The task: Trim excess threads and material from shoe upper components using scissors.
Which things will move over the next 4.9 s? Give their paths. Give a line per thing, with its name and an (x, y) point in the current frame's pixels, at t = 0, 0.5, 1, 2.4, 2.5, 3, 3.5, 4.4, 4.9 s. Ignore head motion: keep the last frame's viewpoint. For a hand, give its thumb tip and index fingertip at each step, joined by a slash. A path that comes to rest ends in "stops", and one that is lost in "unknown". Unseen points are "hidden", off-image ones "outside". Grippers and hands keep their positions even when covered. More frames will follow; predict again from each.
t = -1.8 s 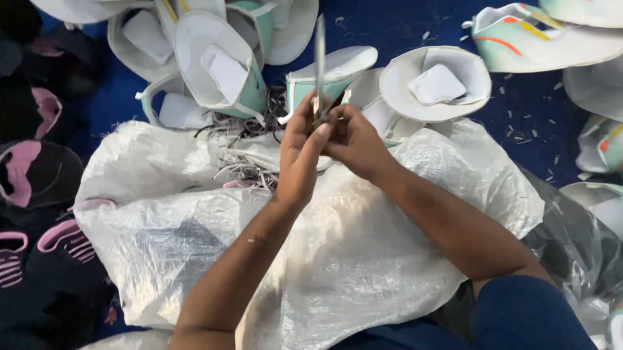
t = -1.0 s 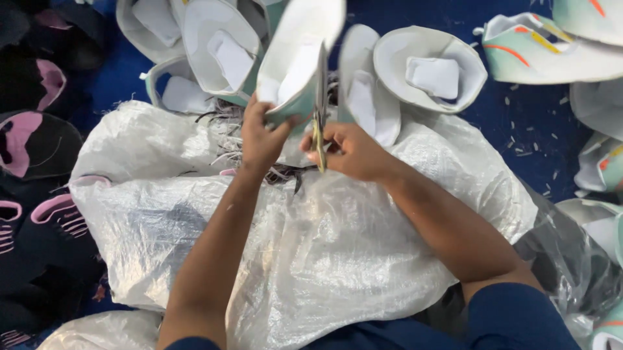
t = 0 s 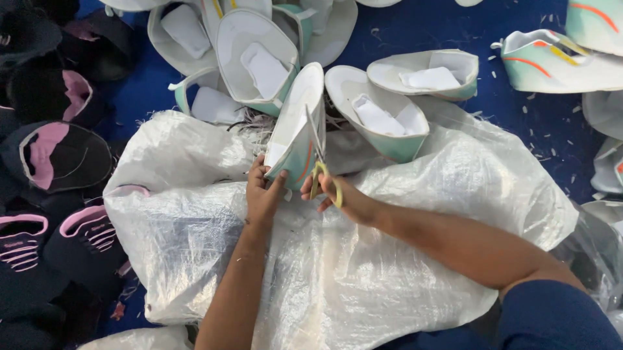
scissors with yellow handles: (319, 160) (332, 152) (332, 130) (365, 105) (365, 105) (338, 123) (318, 139) (318, 152) (341, 125)
mint and white shoe upper: (295, 128) (294, 125) (285, 130) (309, 137) (311, 136) (305, 142) (262, 151) (273, 147) (297, 151)
left hand: (283, 173)/(275, 171) (276, 168)/(272, 165) (262, 165)/(268, 150) (280, 166)/(297, 156) (284, 165)/(294, 154) (323, 171)/(300, 144) (248, 154)/(247, 158) (267, 154)/(271, 161) (281, 173)/(287, 187)
right hand: (329, 175)/(307, 186) (343, 176)/(311, 186) (328, 152)/(332, 168) (344, 139)/(350, 141) (345, 139)/(347, 140) (329, 156)/(328, 156) (322, 176)/(321, 169) (337, 179)/(350, 158) (340, 157)/(358, 146)

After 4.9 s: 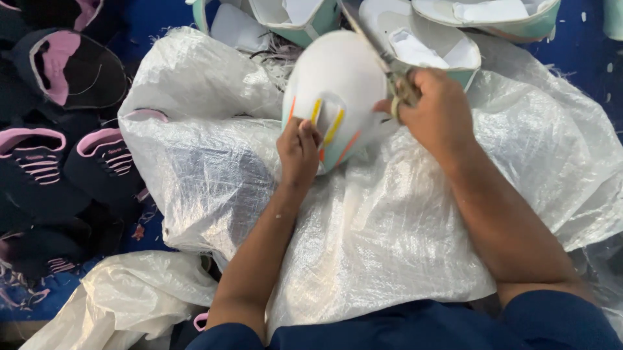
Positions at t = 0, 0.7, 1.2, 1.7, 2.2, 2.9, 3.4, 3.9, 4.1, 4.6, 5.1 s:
scissors with yellow handles: (387, 68) (391, 77) (384, 85) (340, 114) (338, 115) (346, 93) (390, 77) (401, 78) (392, 81) (427, 79) (413, 79)
mint and white shoe upper: (333, 97) (344, 113) (322, 116) (290, 100) (296, 98) (293, 93) (297, 98) (274, 87) (292, 87) (354, 81) (351, 82)
left hand: (307, 119)/(312, 135) (328, 122)/(318, 102) (312, 122)/(307, 116) (281, 102)/(275, 101) (297, 104)/(293, 103) (258, 92)/(272, 83) (264, 98)/(278, 87) (232, 97)/(257, 79) (238, 99)/(267, 78) (300, 114)/(304, 103) (340, 124)/(301, 89)
right hand: (379, 108)/(403, 98) (368, 93)/(372, 79) (364, 91)/(392, 62) (350, 146)/(375, 129) (347, 146)/(370, 132) (347, 138)/(378, 109) (378, 99)/(401, 96) (381, 87)/(399, 86) (386, 108)/(372, 102) (395, 86)/(407, 80) (382, 98)/(391, 88)

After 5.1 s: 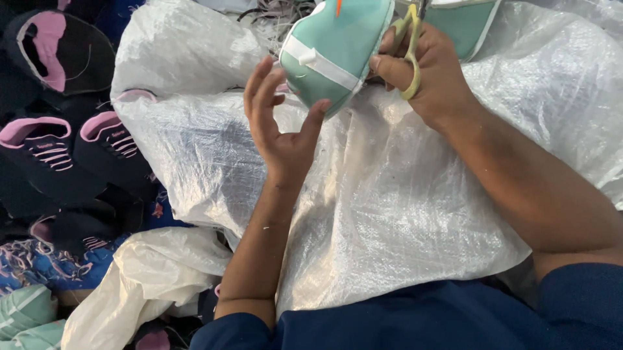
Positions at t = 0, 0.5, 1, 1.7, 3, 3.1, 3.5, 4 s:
scissors with yellow handles: (411, 34) (413, 33) (396, 39) (388, 44) (346, 76) (347, 76) (383, 45) (389, 46)
mint and white shoe upper: (336, 49) (338, 49) (330, 63) (266, 65) (276, 56) (281, 57) (293, 55) (297, 68)
left hand: (326, 102)/(273, 68) (263, 90)/(236, 73) (297, 85)/(291, 80) (281, 106)/(238, 70) (297, 105)/(259, 80) (299, 105)/(262, 79) (310, 124)/(247, 65) (303, 121)/(302, 106)
right hand: (375, 63)/(385, 50) (375, 61)/(384, 49) (366, 74)/(375, 61) (369, 79)/(380, 68) (350, 138)/(386, 108) (351, 123)/(386, 114) (365, 90)/(369, 88) (369, 81)/(371, 84)

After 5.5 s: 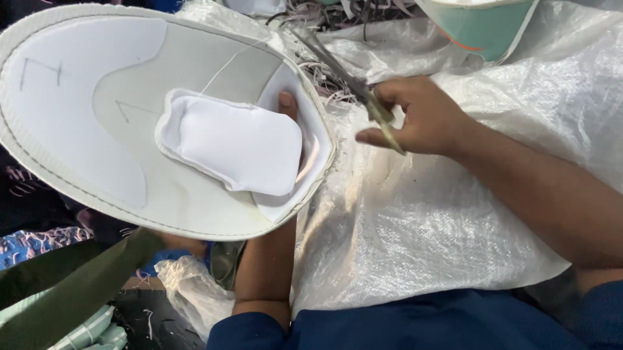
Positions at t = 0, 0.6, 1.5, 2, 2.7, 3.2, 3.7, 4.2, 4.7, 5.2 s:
scissors with yellow handles: (358, 89) (361, 86) (358, 82) (349, 95) (359, 78) (402, 88) (405, 100) (370, 80) (381, 46) outside
mint and white shoe upper: (175, 122) (205, 106) (292, 182) (258, 189) (224, 86) (302, 109) (294, 115) (298, 101) (302, 87) (310, 72)
left hand: (279, 147)/(269, 125) (279, 104)/(264, 74) (295, 134)/(283, 99) (309, 171)/(300, 140) (351, 168)/(340, 124) (339, 149)/(313, 106) (327, 161)/(300, 110) (327, 145)/(316, 107) (330, 132)/(313, 97) (326, 147)/(310, 117)
right hand: (360, 135)/(387, 124) (366, 131)/(390, 120) (363, 126)/(396, 106) (363, 125)/(388, 104) (362, 111)/(399, 96) (406, 136)/(415, 129) (401, 145)/(410, 127) (402, 110)/(397, 98) (398, 78)/(399, 56) (410, 42)/(408, 33)

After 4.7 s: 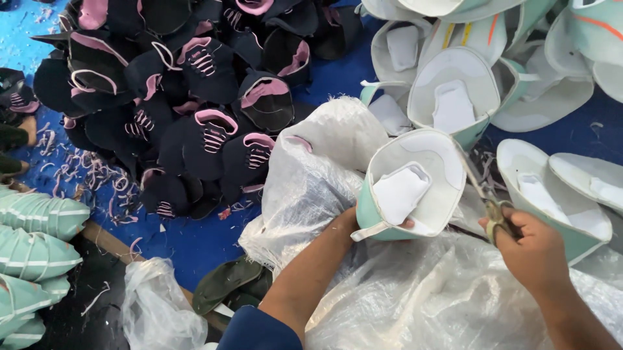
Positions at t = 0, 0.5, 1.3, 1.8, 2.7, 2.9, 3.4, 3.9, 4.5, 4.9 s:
scissors with yellow handles: (487, 199) (540, 176) (465, 198) (468, 198) (472, 202) (467, 203) (467, 201) (493, 163) (497, 191) (467, 206)
mint and white shoe upper: (411, 186) (415, 182) (419, 177) (422, 176) (424, 180) (424, 180) (419, 176) (404, 165) (427, 183) (430, 187)
left hand: (409, 226)/(410, 197) (388, 236)/(389, 209) (375, 242)/(375, 215) (374, 241)/(373, 213) (394, 220)/(392, 193) (405, 210)/(402, 183) (417, 217)/(416, 187) (417, 230)/(421, 202) (376, 224)/(378, 202) (375, 223)/(378, 204)
right hand: (487, 225)/(494, 214) (514, 209)/(513, 204) (492, 229)/(498, 212) (494, 227)/(499, 210) (500, 229)/(504, 210) (497, 231)/(501, 212) (496, 225)/(498, 208) (494, 189)/(502, 191) (489, 218)/(485, 216) (479, 229)/(486, 223)

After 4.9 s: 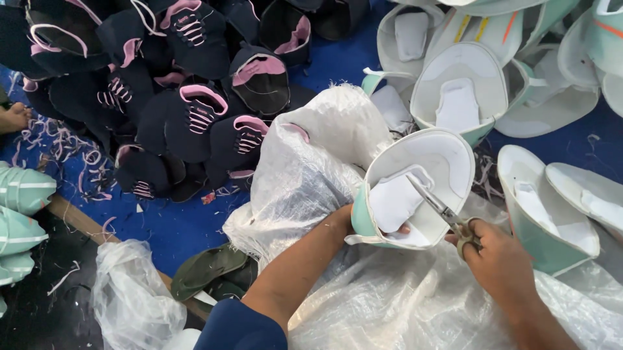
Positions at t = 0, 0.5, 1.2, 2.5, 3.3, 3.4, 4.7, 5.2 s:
scissors with yellow handles: (448, 215) (449, 206) (443, 201) (461, 208) (526, 177) (524, 176) (505, 182) (517, 184)
mint and white shoe upper: (413, 190) (417, 187) (411, 196) hidden (465, 180) (465, 178) (459, 185) (452, 184)
left hand: (356, 222)/(360, 203) (354, 225)/(361, 208) (359, 229)/(370, 216) unknown
right hand: (457, 240)/(464, 234) (459, 234)/(458, 225) (449, 227)/(453, 223) (467, 224)/(465, 212) (501, 208)/(506, 209) (500, 207)/(506, 209) (489, 210)/(491, 209) (490, 211)/(494, 210)

